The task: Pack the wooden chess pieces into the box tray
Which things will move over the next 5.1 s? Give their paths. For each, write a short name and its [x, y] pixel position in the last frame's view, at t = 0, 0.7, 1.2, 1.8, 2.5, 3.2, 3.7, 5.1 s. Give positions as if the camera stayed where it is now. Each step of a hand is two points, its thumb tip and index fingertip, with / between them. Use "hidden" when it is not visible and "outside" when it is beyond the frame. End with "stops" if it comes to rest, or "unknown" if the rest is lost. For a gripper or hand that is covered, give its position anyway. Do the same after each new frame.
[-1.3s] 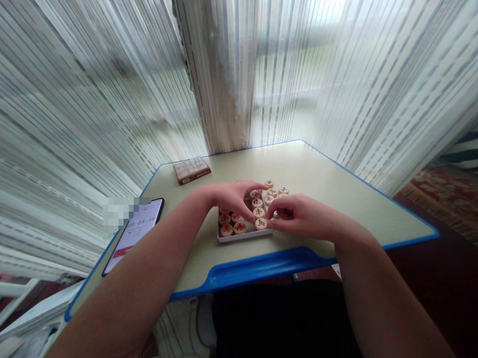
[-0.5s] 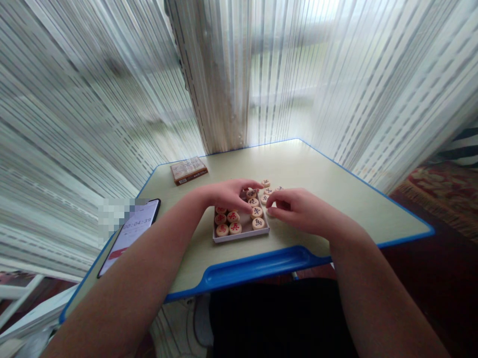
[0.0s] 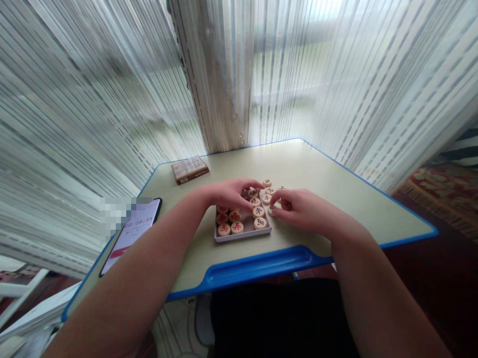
round wooden chess piece with black character: [267, 199] [267, 199] [270, 197] [266, 197] [265, 196] [244, 192] [244, 193] [244, 177]
left hand: [255, 210]/[266, 190] [254, 194]/[261, 187] [268, 194]/[266, 197] [263, 197]/[263, 197] [265, 195]/[265, 196] [242, 186]/[242, 189] [243, 187]/[245, 189] [241, 174]/[243, 174]
right hand: [273, 208]/[270, 206] [275, 208]/[269, 203] [268, 202]/[267, 195] [267, 202]/[263, 193] [264, 203]/[269, 194] [267, 202]/[267, 198] [267, 201]/[267, 200] [252, 186]/[250, 178]

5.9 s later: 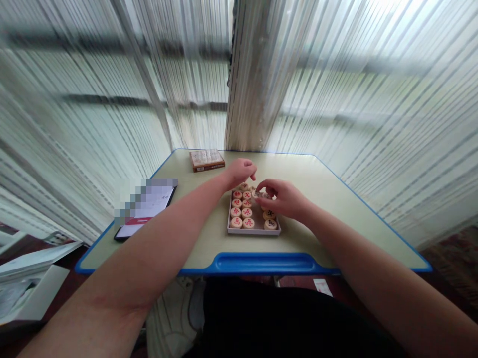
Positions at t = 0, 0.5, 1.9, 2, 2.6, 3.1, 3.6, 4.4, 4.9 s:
left hand: [254, 170]/[255, 176] [257, 175]/[258, 180] [258, 175]/[259, 180] [258, 175]/[259, 180] [258, 178]/[260, 181] [258, 179]/[259, 183] [257, 179]/[257, 183] stops
right hand: [259, 197]/[258, 192] [259, 199]/[260, 195] [258, 203]/[254, 197] [259, 205]/[254, 199] [258, 206]/[255, 199] [259, 205]/[255, 200] [268, 183]/[268, 180] [286, 186]/[284, 183] [282, 186]/[283, 189]

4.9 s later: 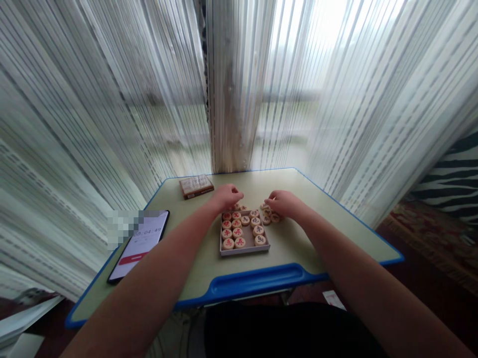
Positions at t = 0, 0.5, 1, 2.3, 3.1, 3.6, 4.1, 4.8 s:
round wooden chess piece with black character: hidden [270, 208] [269, 207] [253, 203] [256, 195] [254, 199] [252, 207] [249, 213]
left hand: [241, 196]/[239, 197] [238, 201]/[245, 199] [234, 202]/[245, 200] [248, 196]/[249, 200] [256, 188]/[254, 199] [257, 191]/[249, 203] [250, 183]/[248, 196] [248, 184]/[246, 196]
right hand: [267, 201]/[268, 203] [273, 197]/[275, 198] [267, 205]/[268, 205] [249, 209]/[254, 202] [252, 200]/[258, 207] [250, 205]/[259, 209] [247, 210]/[250, 205] [245, 217]/[247, 213]

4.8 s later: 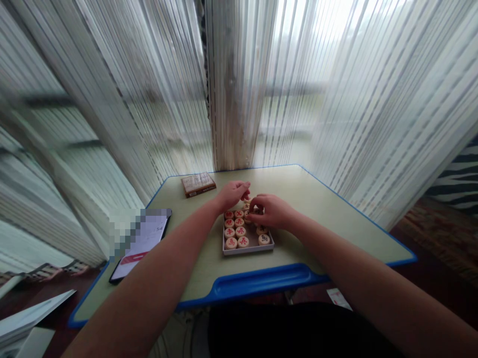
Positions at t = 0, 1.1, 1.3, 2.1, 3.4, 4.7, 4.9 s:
left hand: [251, 181]/[249, 194] [254, 186]/[249, 197] [254, 188]/[249, 197] [253, 178]/[250, 196] [256, 189]/[251, 202] [238, 215]/[244, 212] [236, 215]/[241, 212]
right hand: [249, 216]/[251, 211] [249, 214]/[239, 216] [249, 217]/[237, 218] [248, 223]/[237, 220] [279, 217]/[267, 210] [278, 219]/[270, 215] [278, 220]/[270, 214]

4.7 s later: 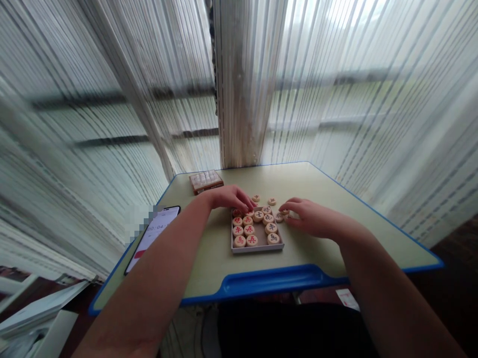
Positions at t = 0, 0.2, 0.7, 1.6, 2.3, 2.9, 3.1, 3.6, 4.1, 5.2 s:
round wooden chess piece with black character: hidden hidden hidden hidden hidden hidden hidden hidden [285, 208] [264, 217]
right hand: [287, 219]/[278, 213] [288, 219]/[278, 213] [287, 220]/[278, 212] [257, 216]/[254, 213] [257, 219]/[253, 212] [255, 216]/[253, 210] [254, 215]/[253, 211] [256, 215]/[254, 212] [287, 202]/[291, 206] [261, 223]/[260, 216]

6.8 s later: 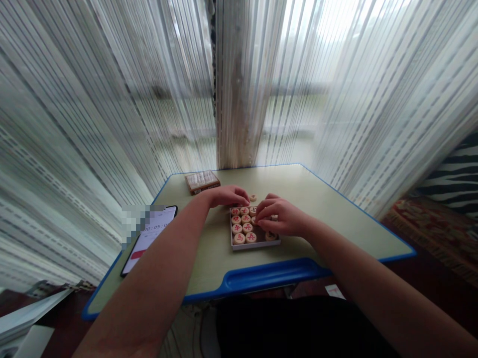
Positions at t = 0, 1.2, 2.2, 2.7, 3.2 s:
round wooden chess piece with black character: hidden [273, 205] [271, 207] [265, 206] [263, 210]
right hand: [259, 222]/[255, 225] [273, 205]/[270, 203] [268, 205]/[269, 207] [261, 208]/[263, 205] [269, 203]/[267, 206]

